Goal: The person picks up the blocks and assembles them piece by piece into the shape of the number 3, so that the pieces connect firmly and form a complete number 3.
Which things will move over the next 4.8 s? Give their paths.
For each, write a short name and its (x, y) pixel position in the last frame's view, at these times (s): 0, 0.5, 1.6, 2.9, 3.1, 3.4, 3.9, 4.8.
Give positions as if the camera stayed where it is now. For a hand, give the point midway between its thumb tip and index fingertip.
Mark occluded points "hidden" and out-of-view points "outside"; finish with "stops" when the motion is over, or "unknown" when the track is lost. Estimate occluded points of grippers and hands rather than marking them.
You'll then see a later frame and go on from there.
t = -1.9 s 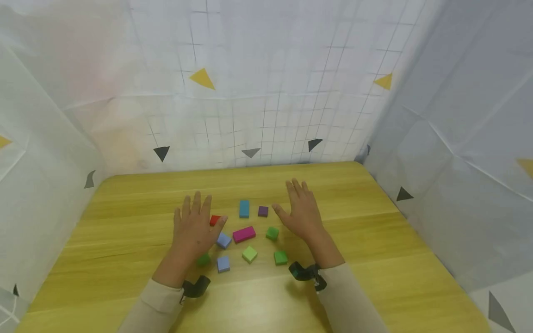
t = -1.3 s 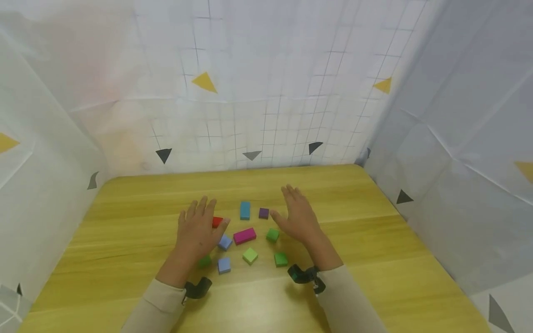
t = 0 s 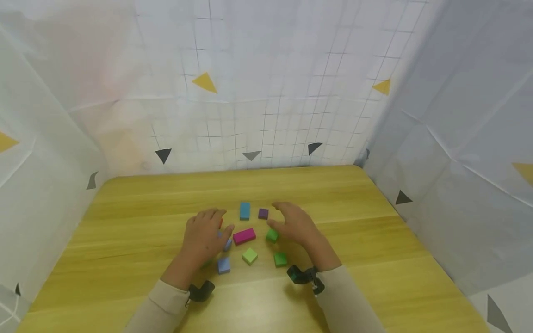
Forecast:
left hand: (235, 219) (235, 218) (236, 223) (242, 234) stops
right hand: (276, 214) (276, 217) (278, 226) (280, 235) stops

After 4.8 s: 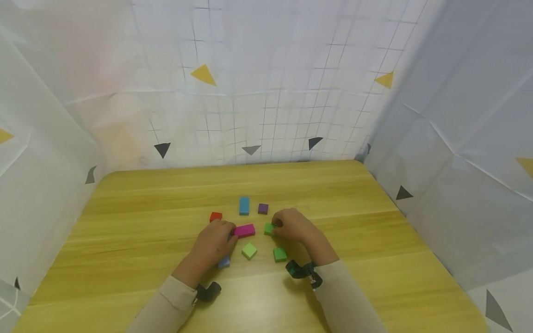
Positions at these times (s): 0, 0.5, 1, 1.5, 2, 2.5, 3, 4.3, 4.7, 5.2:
right hand: (277, 230) (277, 228) (276, 228) (275, 228) (273, 228) (272, 228) (271, 229) (269, 226) (274, 219) (280, 211)

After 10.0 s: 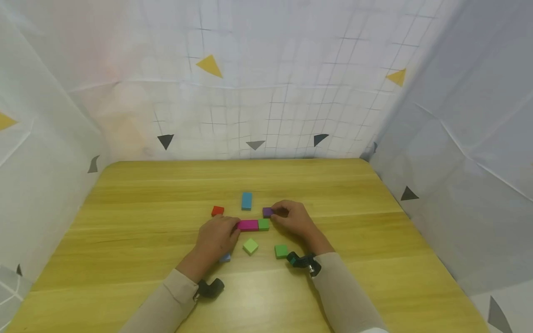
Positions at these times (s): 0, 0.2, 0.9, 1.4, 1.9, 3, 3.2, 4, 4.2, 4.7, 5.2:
right hand: (278, 213) (277, 214) (278, 215) (278, 216) (277, 216) (280, 212) (283, 210) (293, 229) (292, 231) (291, 240) (289, 245)

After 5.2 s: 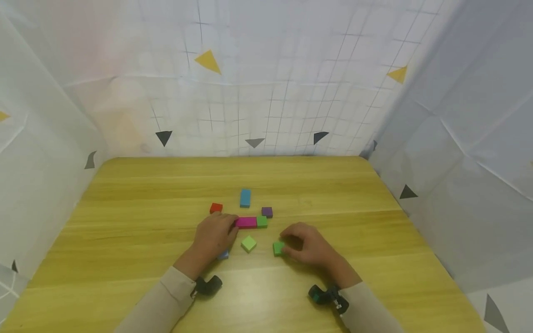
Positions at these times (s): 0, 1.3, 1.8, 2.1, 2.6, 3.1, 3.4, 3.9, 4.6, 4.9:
green square block: (279, 248) (278, 247) (277, 247) (277, 246) (276, 246) (275, 245) (273, 242) (271, 239) (270, 234) (270, 233)
right hand: (288, 244) (288, 253) (283, 248) (284, 249) (282, 246) (282, 245) (281, 243) (278, 240) stops

